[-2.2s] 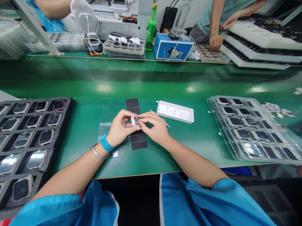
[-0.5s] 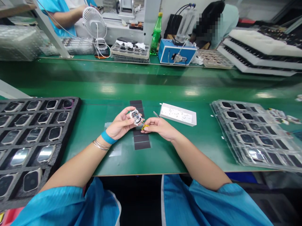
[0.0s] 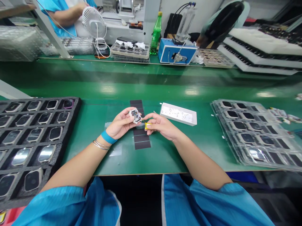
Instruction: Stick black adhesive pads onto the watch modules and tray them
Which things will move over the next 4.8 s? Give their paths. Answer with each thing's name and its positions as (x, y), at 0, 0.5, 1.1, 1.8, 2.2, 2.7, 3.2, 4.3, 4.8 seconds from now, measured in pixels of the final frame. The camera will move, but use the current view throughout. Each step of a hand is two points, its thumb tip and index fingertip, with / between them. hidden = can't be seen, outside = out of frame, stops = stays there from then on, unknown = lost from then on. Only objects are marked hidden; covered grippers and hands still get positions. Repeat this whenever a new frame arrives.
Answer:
silver watch module with yellow battery: (136, 116) (137, 123) (137, 124) (129, 117) (129, 117) (133, 121) (134, 124) stops
left hand: (135, 117)/(135, 109) (142, 125)/(142, 115) (142, 122)/(142, 119) (131, 114)/(131, 111) (130, 114)/(132, 111) (137, 118)/(137, 114) (140, 121)/(141, 117) stops
right hand: (145, 127)/(144, 120) (143, 123)/(140, 121) (142, 116)/(140, 110) (135, 125)/(134, 125) (135, 124)/(135, 125) (139, 120)/(141, 122) (137, 125)/(141, 119) (137, 125)/(139, 122) (138, 123)/(136, 122)

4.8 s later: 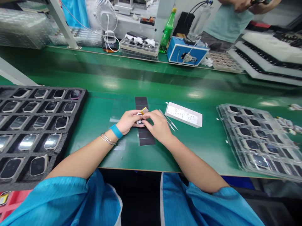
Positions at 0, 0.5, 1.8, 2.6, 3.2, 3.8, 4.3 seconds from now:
silver watch module with yellow battery: (140, 119) (142, 121) (142, 115) (141, 113) (134, 109) (140, 114) (141, 114)
left hand: (147, 117)/(147, 113) (146, 119)/(148, 115) (145, 117)/(146, 108) (143, 112)/(145, 107) (137, 115)/(136, 103) (141, 121)/(144, 108) (142, 121)/(143, 107)
right hand: (144, 120)/(142, 119) (146, 113)/(147, 114) (143, 119)/(143, 107) (146, 114)/(147, 105) (147, 113)/(147, 109) stops

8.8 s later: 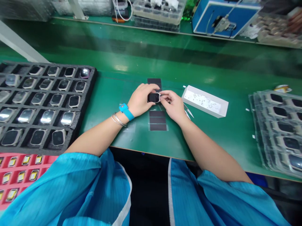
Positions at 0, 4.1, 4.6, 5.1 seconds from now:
silver watch module with yellow battery: hidden (164, 96) (158, 92) (157, 94)
left hand: (154, 103)/(158, 90) (167, 105)/(163, 91) unknown
right hand: (161, 99)/(158, 94) (160, 99)/(166, 92) (159, 98)/(159, 96) (160, 98)/(159, 97)

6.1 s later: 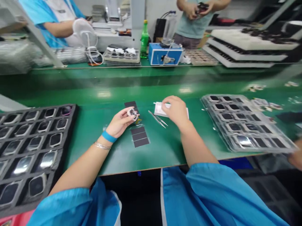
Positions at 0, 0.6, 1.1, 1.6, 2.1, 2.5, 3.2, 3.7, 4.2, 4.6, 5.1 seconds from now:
silver watch module with yellow battery: (133, 114) (131, 115) (136, 116) (140, 122) (139, 123) (140, 126) (135, 122) (135, 122) (137, 125) (138, 128) (137, 128)
left hand: (136, 116)/(134, 108) (137, 118)/(131, 109) (142, 120)/(134, 112) (141, 124)/(139, 115) (142, 123)/(139, 115) (142, 124)/(140, 119) (137, 120)/(138, 118) (137, 120)/(137, 118) (140, 121)/(138, 119) (142, 124)/(139, 122) (141, 124)/(139, 123)
right hand: (164, 105)/(161, 106) (133, 127)/(133, 118) (144, 122)/(141, 118) (143, 119)/(141, 118) (141, 117)/(138, 116) (139, 119)/(137, 116) (144, 127)/(143, 128) (142, 125)/(143, 128) (145, 122)/(147, 124) (140, 127)/(143, 125) (140, 128)/(142, 128)

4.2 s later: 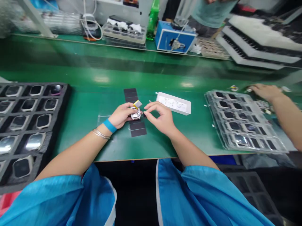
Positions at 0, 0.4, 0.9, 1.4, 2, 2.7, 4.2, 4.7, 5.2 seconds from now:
silver watch module with yellow battery: (135, 114) (136, 118) (135, 117) (140, 115) (138, 112) (138, 110) hidden hidden outside
left hand: (139, 110)/(137, 108) (142, 113)/(138, 111) (140, 114)/(138, 112) (142, 118)/(143, 111) (137, 112)/(142, 107) (145, 111)/(146, 106) unknown
right hand: (145, 111)/(147, 114) (139, 117)/(142, 115) (138, 118)/(140, 118) (144, 107)/(145, 108) (140, 113)/(136, 114) (138, 115)/(138, 105) (141, 109)/(139, 106) (142, 111)/(141, 108) (135, 111)/(143, 109)

